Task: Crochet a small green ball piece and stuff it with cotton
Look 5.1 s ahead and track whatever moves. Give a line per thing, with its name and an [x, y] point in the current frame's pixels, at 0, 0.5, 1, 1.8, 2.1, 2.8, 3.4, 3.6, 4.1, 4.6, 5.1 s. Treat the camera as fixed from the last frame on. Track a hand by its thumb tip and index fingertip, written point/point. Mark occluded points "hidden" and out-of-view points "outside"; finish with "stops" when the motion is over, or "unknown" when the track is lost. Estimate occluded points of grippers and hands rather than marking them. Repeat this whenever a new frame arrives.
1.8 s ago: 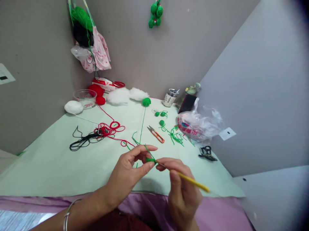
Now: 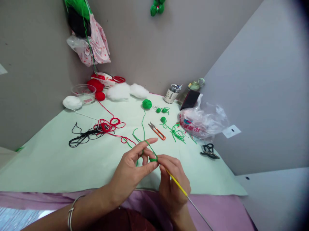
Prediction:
yellow-handled crochet hook: [178, 184] [195, 177] [196, 173] [189, 162] [191, 176] [189, 168] [183, 167] [188, 161] [171, 190] [168, 187] [189, 163]
left hand: [160, 159]/[157, 139] [159, 159]/[157, 140] [160, 157]/[160, 143] [158, 158]/[160, 148] [158, 159]/[158, 148] [162, 158]/[161, 144] [162, 159]/[163, 147] [159, 160]/[161, 149] [162, 160]/[159, 145] [163, 159]/[162, 146] [162, 160]/[164, 149]
right hand: [164, 166]/[156, 163] [176, 166]/[166, 164] [178, 164]/[169, 163] [176, 158]/[168, 158] [173, 167]/[165, 163] [175, 161]/[166, 161] [170, 160]/[163, 159] [177, 158]/[169, 158] [163, 168]/[157, 161] [163, 165]/[158, 160] [175, 159]/[168, 159]

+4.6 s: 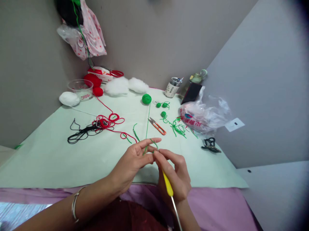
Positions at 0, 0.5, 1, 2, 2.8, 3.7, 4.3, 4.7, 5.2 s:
yellow-handled crochet hook: [168, 183] [190, 158] [170, 185] [190, 161] [197, 168] [190, 157] [177, 178] [180, 176] [187, 164]
right hand: [162, 160]/[157, 155] [175, 154]/[167, 153] [162, 164]/[155, 157] [172, 155]/[166, 153] [178, 159]/[169, 157] [178, 153]/[168, 154] [164, 161]/[158, 154] [163, 160]/[157, 154] [170, 155]/[164, 154]

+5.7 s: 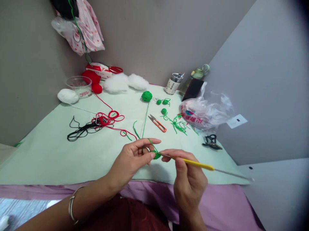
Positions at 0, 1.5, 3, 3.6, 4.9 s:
yellow-handled crochet hook: [195, 164] [185, 185] [193, 157] [191, 173] [191, 163]
left hand: [158, 153]/[161, 142] [159, 149]/[157, 136] [161, 150]/[161, 139] [159, 152]/[161, 139] [162, 157]/[165, 142]
right hand: [176, 157]/[167, 154] [164, 166]/[159, 159] [176, 152]/[168, 152] [169, 160]/[161, 154] [170, 153]/[165, 152]

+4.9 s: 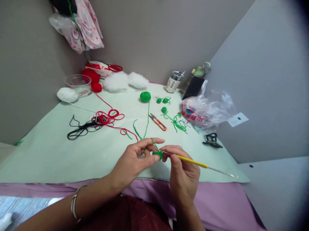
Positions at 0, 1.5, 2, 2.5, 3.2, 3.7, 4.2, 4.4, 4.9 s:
yellow-handled crochet hook: [191, 161] [192, 158] [194, 161] [190, 166] [173, 185] [198, 165] [186, 151] [187, 149] [196, 162]
left hand: [162, 156]/[164, 140] [160, 149]/[157, 148] [159, 153]/[161, 139] [163, 155]/[160, 135] [165, 152]/[161, 136] [166, 149]/[167, 141] [165, 157]/[164, 139] [163, 156]/[162, 138] [160, 155]/[162, 139]
right hand: [170, 152]/[164, 151] [173, 151]/[166, 153] [173, 154]/[166, 156] [168, 156]/[163, 156] [164, 157]/[159, 152] [175, 151]/[169, 150] [175, 147]/[171, 147] [177, 146]/[171, 148] [175, 156]/[167, 157]

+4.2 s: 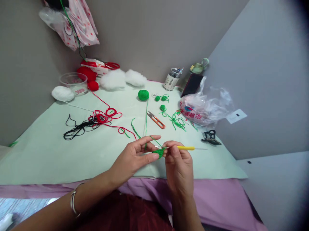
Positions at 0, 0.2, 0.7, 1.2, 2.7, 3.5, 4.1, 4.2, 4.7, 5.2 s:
yellow-handled crochet hook: [184, 148] [185, 147] [194, 160] [193, 169] [189, 152] [189, 151] [193, 164] [180, 179] [191, 158] [187, 157]
small green crochet piece: [159, 153] [157, 153] [153, 151] [153, 152] [158, 151] [159, 151] [153, 149] [155, 151] [158, 151] [160, 154]
left hand: [162, 155]/[161, 137] [160, 154]/[160, 136] [157, 153]/[159, 137] [156, 153]/[159, 137] [162, 149]/[162, 137] [161, 147]/[166, 141] [159, 152]/[162, 141] [161, 153]/[161, 135] [164, 153]/[163, 137] [163, 151]/[164, 139]
right hand: [173, 144]/[168, 145] [175, 144]/[168, 146] [173, 154]/[164, 156] [168, 158]/[162, 156] [171, 147]/[166, 148] [174, 147]/[168, 148] [171, 155]/[163, 153] [164, 158]/[157, 154] [167, 150]/[161, 149] [170, 148]/[163, 148]

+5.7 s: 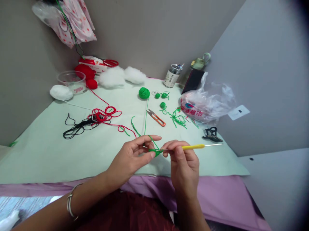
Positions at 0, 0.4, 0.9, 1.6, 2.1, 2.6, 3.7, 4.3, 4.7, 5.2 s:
yellow-handled crochet hook: [190, 147] [171, 184] [190, 152] [186, 144] [187, 149] [188, 144] [167, 186] [172, 176] [187, 151] [192, 147]
left hand: [158, 153]/[161, 140] [160, 150]/[159, 132] [162, 149]/[164, 137] [159, 146]/[162, 136] [163, 154]/[159, 133] [163, 156]/[164, 138] [163, 152]/[162, 137] [163, 149]/[161, 134] [164, 152]/[166, 137] [161, 154]/[162, 139]
right hand: [176, 145]/[168, 150] [158, 159]/[153, 154] [170, 146]/[163, 148] [177, 142]/[170, 145] [172, 146]/[166, 149] [177, 144]/[171, 149] [157, 159]/[153, 151] [160, 155]/[156, 148] [170, 145]/[164, 146] [179, 145]/[170, 150]

